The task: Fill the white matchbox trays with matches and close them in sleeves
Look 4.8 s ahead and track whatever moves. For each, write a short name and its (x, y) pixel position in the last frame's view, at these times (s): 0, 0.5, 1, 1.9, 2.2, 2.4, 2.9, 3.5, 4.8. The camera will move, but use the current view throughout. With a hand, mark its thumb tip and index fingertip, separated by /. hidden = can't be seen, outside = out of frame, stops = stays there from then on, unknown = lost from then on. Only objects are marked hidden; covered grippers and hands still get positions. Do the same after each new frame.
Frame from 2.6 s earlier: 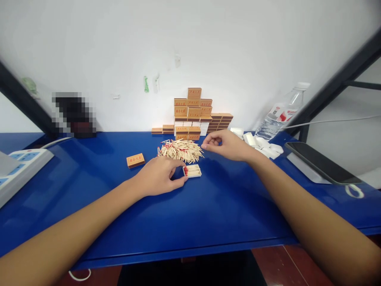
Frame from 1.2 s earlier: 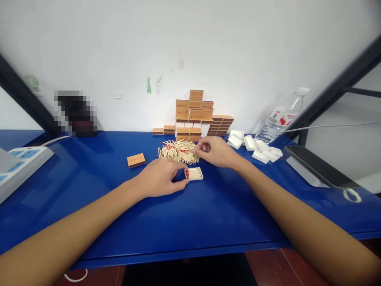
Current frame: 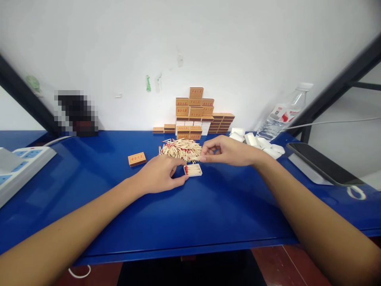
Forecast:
red-tipped matches: (195, 160) (191, 168) (191, 167) hidden hidden hidden hidden hidden hidden
right hand: (200, 162)/(204, 163) (196, 171)/(197, 169) (194, 169)/(197, 170) (193, 170)/(196, 171) (194, 168)/(198, 170) (196, 167)/(201, 169) (196, 167)/(198, 170) (192, 172)/(192, 172) (193, 166)/(197, 167)

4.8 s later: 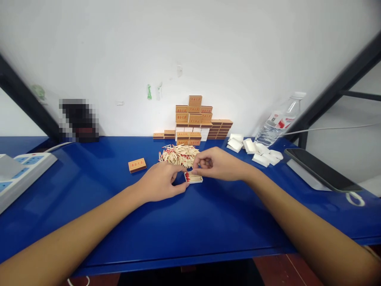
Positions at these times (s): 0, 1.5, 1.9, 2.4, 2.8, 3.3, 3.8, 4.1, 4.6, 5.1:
white matchbox tray: (193, 177) (192, 164) (190, 158) (187, 154) (189, 153) (186, 151) (187, 161) (187, 163) (189, 158) hidden
orange matchbox sleeve: (227, 122) (230, 122) (206, 149) (204, 151) (205, 150) (197, 149) (189, 160) (188, 161) (190, 158) (154, 123)
left hand: (187, 184)/(187, 178) (185, 173)/(185, 163) (183, 167)/(184, 157) (182, 163)/(182, 151) (184, 162)/(183, 148) (183, 161)/(180, 146) (190, 173)/(186, 149) (189, 174)/(188, 153) (185, 170)/(185, 155) (152, 131)/(147, 127)
right hand: (193, 172)/(198, 173) (230, 120)/(237, 130) (205, 146)/(215, 155) (205, 148)/(213, 157) (205, 148)/(214, 159) (198, 151)/(199, 151) (191, 165)/(181, 152) (186, 174)/(180, 156) (191, 164)/(188, 153) (201, 151)/(199, 145)

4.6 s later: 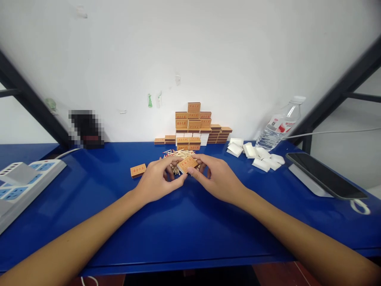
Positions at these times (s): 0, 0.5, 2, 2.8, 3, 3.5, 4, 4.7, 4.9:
orange matchbox sleeve: (188, 164) (154, 130) (159, 137) stops
white matchbox tray: hidden (238, 147) (238, 147) (238, 147) (238, 147) (238, 147) (235, 144) (189, 182) (189, 182)
left hand: (184, 176)/(184, 161) (153, 137)/(149, 133) (186, 163)/(186, 153) (185, 164)/(188, 153) (185, 164)/(187, 152) (156, 165)/(152, 153) (146, 172)/(143, 160) (189, 195)/(185, 179) (187, 192)/(184, 177)
right hand: (189, 170)/(187, 159) (200, 157)/(198, 151) (184, 192)/(189, 192) (185, 186)/(194, 188) (178, 196)/(194, 194) (229, 139)/(232, 143) (231, 149)/(236, 145) (195, 166)/(195, 165) (192, 167)/(193, 166)

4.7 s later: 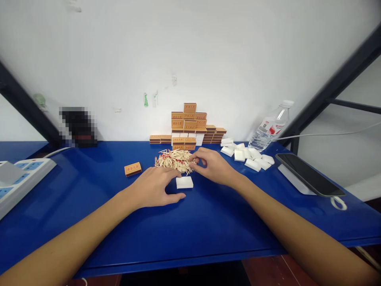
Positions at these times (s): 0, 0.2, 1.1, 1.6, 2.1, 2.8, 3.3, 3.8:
red-tipped matches: hidden hidden hidden hidden (182, 165) (180, 172) (182, 180) (182, 179)
left hand: (183, 195)/(180, 179) (181, 191)/(179, 177) (179, 189)/(174, 182) (178, 188)/(175, 181) (177, 187)/(174, 181) (180, 188)/(173, 183) (179, 187)/(177, 181) (179, 187)/(177, 180)
right hand: (190, 165)/(190, 165) (187, 167)/(188, 166) (180, 166)/(188, 172) (179, 166)/(186, 169) (185, 168)/(190, 171) (179, 176)/(185, 177) (183, 183)/(187, 182) (184, 183)/(186, 183)

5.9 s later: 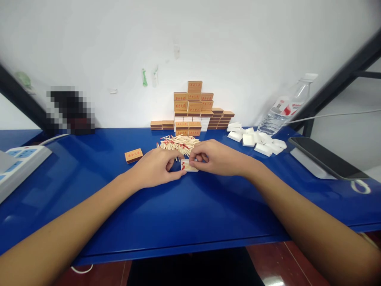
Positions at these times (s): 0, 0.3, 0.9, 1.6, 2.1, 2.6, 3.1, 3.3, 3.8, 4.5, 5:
red-tipped matches: hidden hidden hidden (194, 148) (188, 164) (189, 164) (188, 165) (188, 165) (188, 166) hidden hidden
right hand: (193, 165)/(195, 168) (193, 166)/(192, 170) (194, 149)/(201, 150) (197, 149)/(202, 152) (192, 166)/(193, 165) (190, 163)/(195, 164) (193, 165)/(196, 165) (194, 165)/(200, 164) (196, 164)/(198, 165) (190, 164)/(191, 166) (188, 166)/(194, 167)

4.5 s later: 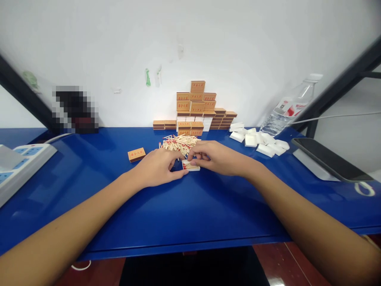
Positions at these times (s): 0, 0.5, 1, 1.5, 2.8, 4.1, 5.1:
right hand: (193, 163)/(193, 165) (190, 166)/(196, 166) (192, 165)/(192, 166) (191, 163)/(196, 165) (191, 162)/(192, 166) (205, 143)/(208, 147) (198, 149)/(204, 152)

